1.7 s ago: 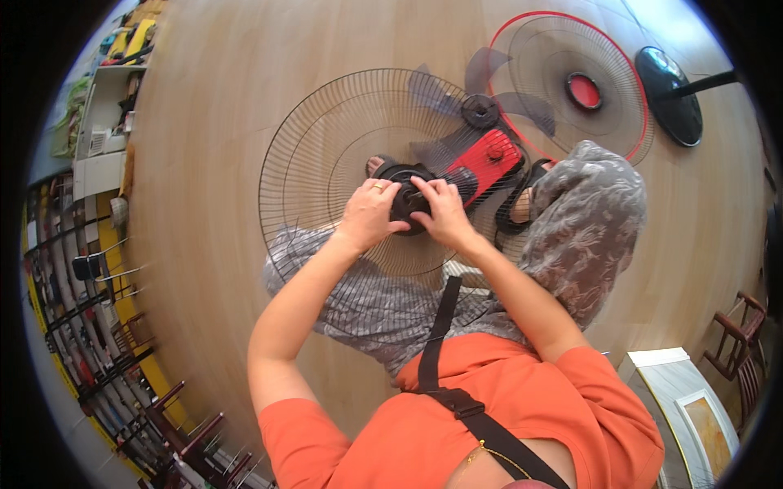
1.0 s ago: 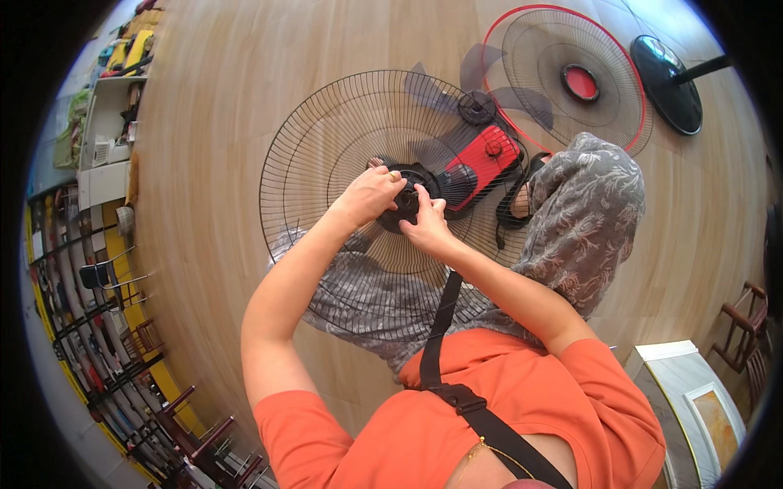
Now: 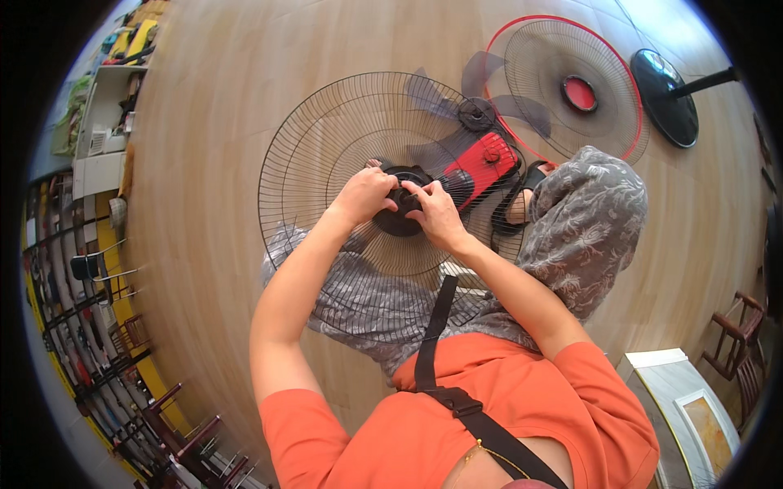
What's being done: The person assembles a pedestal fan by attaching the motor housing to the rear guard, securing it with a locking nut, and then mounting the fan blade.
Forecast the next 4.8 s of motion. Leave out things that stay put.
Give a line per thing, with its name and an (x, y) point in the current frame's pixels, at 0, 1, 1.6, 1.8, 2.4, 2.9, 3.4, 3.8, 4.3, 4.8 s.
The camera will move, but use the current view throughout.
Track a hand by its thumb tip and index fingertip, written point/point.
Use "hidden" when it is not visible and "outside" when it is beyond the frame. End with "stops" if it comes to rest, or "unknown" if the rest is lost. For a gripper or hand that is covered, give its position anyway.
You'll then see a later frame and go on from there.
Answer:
black locking nut: (400, 203) (407, 197) (407, 196) (409, 193) (408, 187) (393, 195) (404, 191) (403, 194) hidden hidden
translucent grey fan blade: (476, 115) (476, 115) (476, 115) (476, 115) (478, 116) (457, 109) (411, 20) (446, 10) (420, 193) (424, 189)
left hand: (393, 209)/(393, 188) (414, 216)/(405, 179) (414, 214)/(408, 185) (416, 209)/(411, 185) (413, 216)/(409, 194) (402, 223)/(396, 203) (412, 220)/(407, 200) (415, 210)/(409, 185) (292, 238)/(284, 208) (282, 241)/(259, 216)
right hand: (411, 216)/(408, 184) (464, 169)/(463, 158) (435, 179)/(432, 161) (495, 103)/(494, 99) (492, 131)/(499, 127) (466, 117)/(472, 120) (422, 33)/(429, 24) (489, 26)/(488, 22) (446, 186)/(440, 183) (447, 184)/(440, 188)

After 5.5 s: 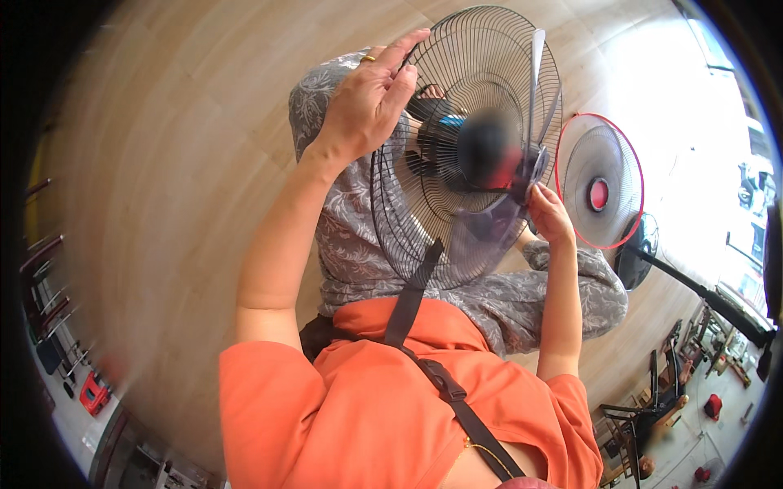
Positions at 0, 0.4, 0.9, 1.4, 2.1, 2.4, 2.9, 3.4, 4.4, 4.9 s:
black wire rear guard with red and black motor housing: (462, 147) (470, 149) (471, 151) (468, 149) (465, 158) (467, 159) (476, 151) (481, 146) (498, 137) (487, 132)
translucent grey fan blade: (530, 175) (535, 174) (535, 180) (544, 183) (546, 182) (533, 179) (534, 180) (534, 174) (518, 155) (518, 160)
left hand: (409, 71)/(422, 38) (410, 73)/(424, 35) (403, 73)/(423, 38) (406, 70)/(415, 34) (418, 69)/(423, 37) (418, 70)/(424, 35) (417, 69)/(424, 34) (395, 70)/(414, 34) (399, 66)/(403, 34) (408, 75)/(420, 45)
right hand: (534, 188)/(521, 182) (514, 189)/(555, 151) (513, 206)/(544, 146) (537, 212)/(552, 153) (539, 214)/(563, 149) (528, 213)/(553, 146) (523, 209)/(534, 151) (512, 208)/(526, 147) (476, 169)/(533, 148) (494, 203)/(522, 143)

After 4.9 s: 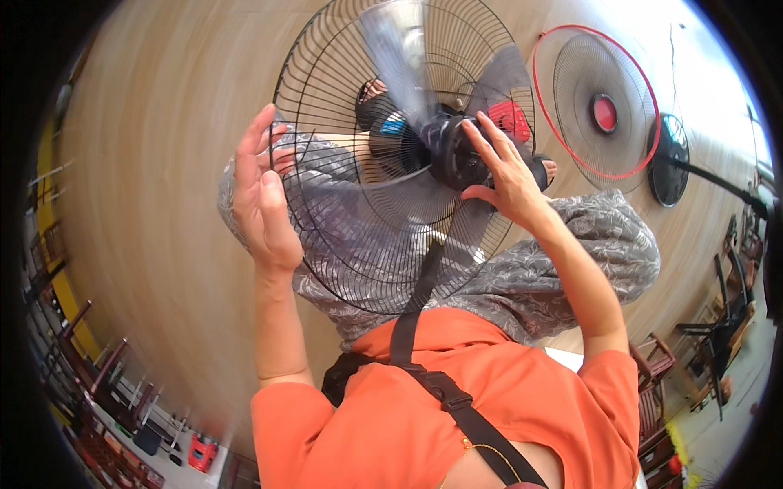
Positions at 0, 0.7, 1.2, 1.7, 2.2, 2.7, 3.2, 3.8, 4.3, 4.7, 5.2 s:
black wire rear guard with red and black motor housing: (401, 149) (387, 158) (386, 163) (509, 158) (460, 157) (474, 143) (458, 158) (411, 159) (397, 163) stops
translucent grey fan blade: (462, 152) (460, 155) (464, 156) (517, 173) (461, 155) stops
dark purple blade cap: hidden hidden hidden hidden (485, 247) (564, 245) (657, 245) (479, 153) (483, 156) (479, 156) (484, 149)
left hand: (267, 174)/(272, 115) (272, 180)/(272, 121) (273, 178)/(274, 127) (420, 180)/(428, 128) (448, 151)/(452, 145) (443, 167)/(459, 148) (391, 186)/(397, 153) (279, 125)/(276, 101) (276, 134)/(278, 111) (276, 133)/(278, 109) unknown
right hand: (467, 193)/(467, 121) (472, 192)/(496, 118) (460, 182)/(501, 140) (675, 222)/(676, 213) (504, 295)/(507, 297) (497, 249)/(507, 242) (659, 249)/(664, 246) (490, 176)/(485, 154) (488, 180)/(483, 157) (481, 182)/(478, 159) (489, 173)/(489, 149)

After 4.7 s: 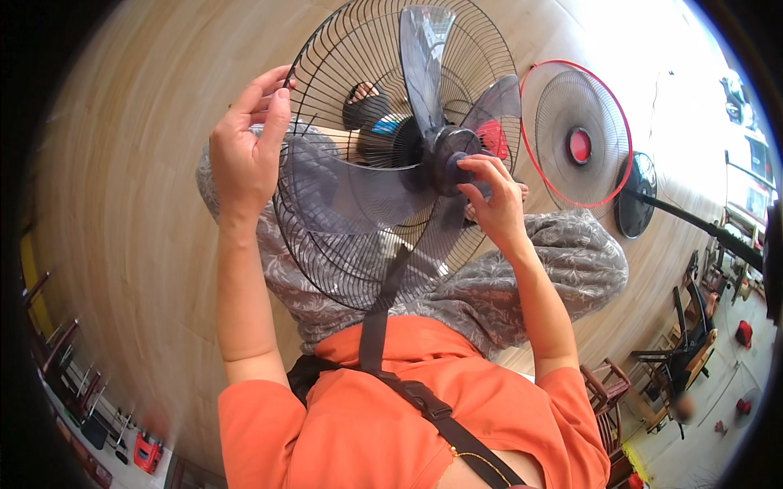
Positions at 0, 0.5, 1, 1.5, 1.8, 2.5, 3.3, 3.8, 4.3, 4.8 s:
right hand: (463, 188)/(464, 165) (473, 180)/(477, 157) (470, 182)/(473, 158) (458, 176)/(477, 167) (468, 180)/(484, 156) (464, 178)/(475, 149) (460, 185)/(472, 154) (458, 180)/(476, 151) (468, 175)/(474, 150) (460, 184)/(467, 158)

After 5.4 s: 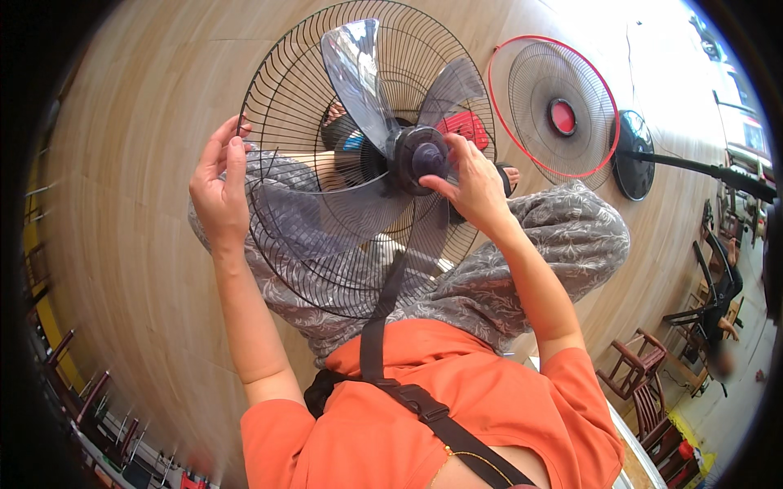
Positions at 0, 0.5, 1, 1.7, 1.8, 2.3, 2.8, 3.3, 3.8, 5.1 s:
left hand: (235, 140)/(238, 118) (310, 112)/(293, 113) (350, 106)/(332, 124) (345, 109)/(333, 122) (348, 108)/(335, 120) (341, 107)/(328, 122) (337, 106)/(325, 122) (341, 106)/(330, 123) (306, 82)/(298, 109) (275, 126)/(273, 123)
right hand: (436, 177)/(441, 147) (431, 178)/(449, 162) (419, 169)/(442, 162) (420, 176)/(431, 155) (424, 174)/(438, 154) (408, 161)/(433, 171) (404, 176)/(431, 158) (404, 173)/(429, 165) (590, 172)/(589, 177) (550, 182)/(555, 182)

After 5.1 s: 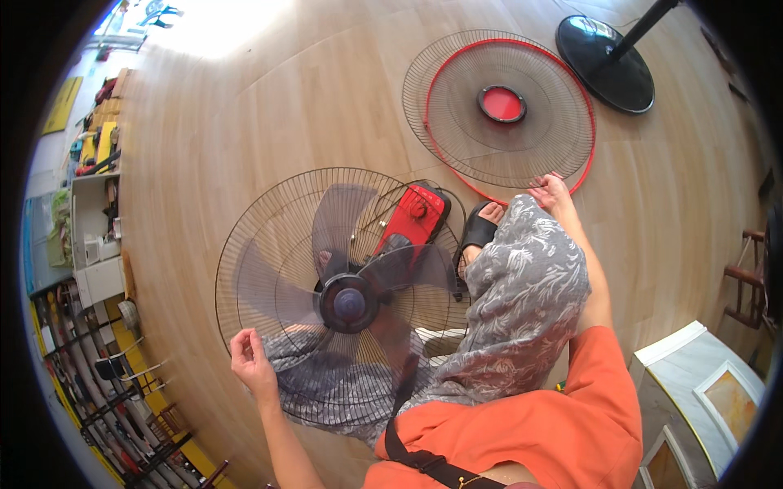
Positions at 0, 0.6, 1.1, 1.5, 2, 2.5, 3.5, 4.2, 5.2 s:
black wire rear guard with red and black motor housing: (339, 297) (339, 297) (339, 297) (339, 297) (339, 297) (340, 296) (345, 281) (379, 240) (404, 241)
wire front guard with red center badge: (500, 105) (501, 77) (283, 226) (315, 265) (357, 269) (370, 275) (359, 261) (388, 235) (398, 250)
left hand: (254, 334)/(253, 332) (274, 298)/(283, 275) (164, 314)/(187, 249) (231, 414)/(214, 369) (257, 389)/(253, 365) (283, 382)/(252, 373) (272, 358)/(249, 342) (301, 301)/(311, 293) (306, 305)/(315, 303)
right hand: (543, 179)/(553, 171) (590, 119)/(593, 106) (399, 330)/(328, 303) (437, 264)/(454, 210) (451, 196)/(447, 208) (455, 204)/(455, 212) (454, 196)/(450, 208) (479, 158)/(485, 158) (524, 155)/(526, 163)

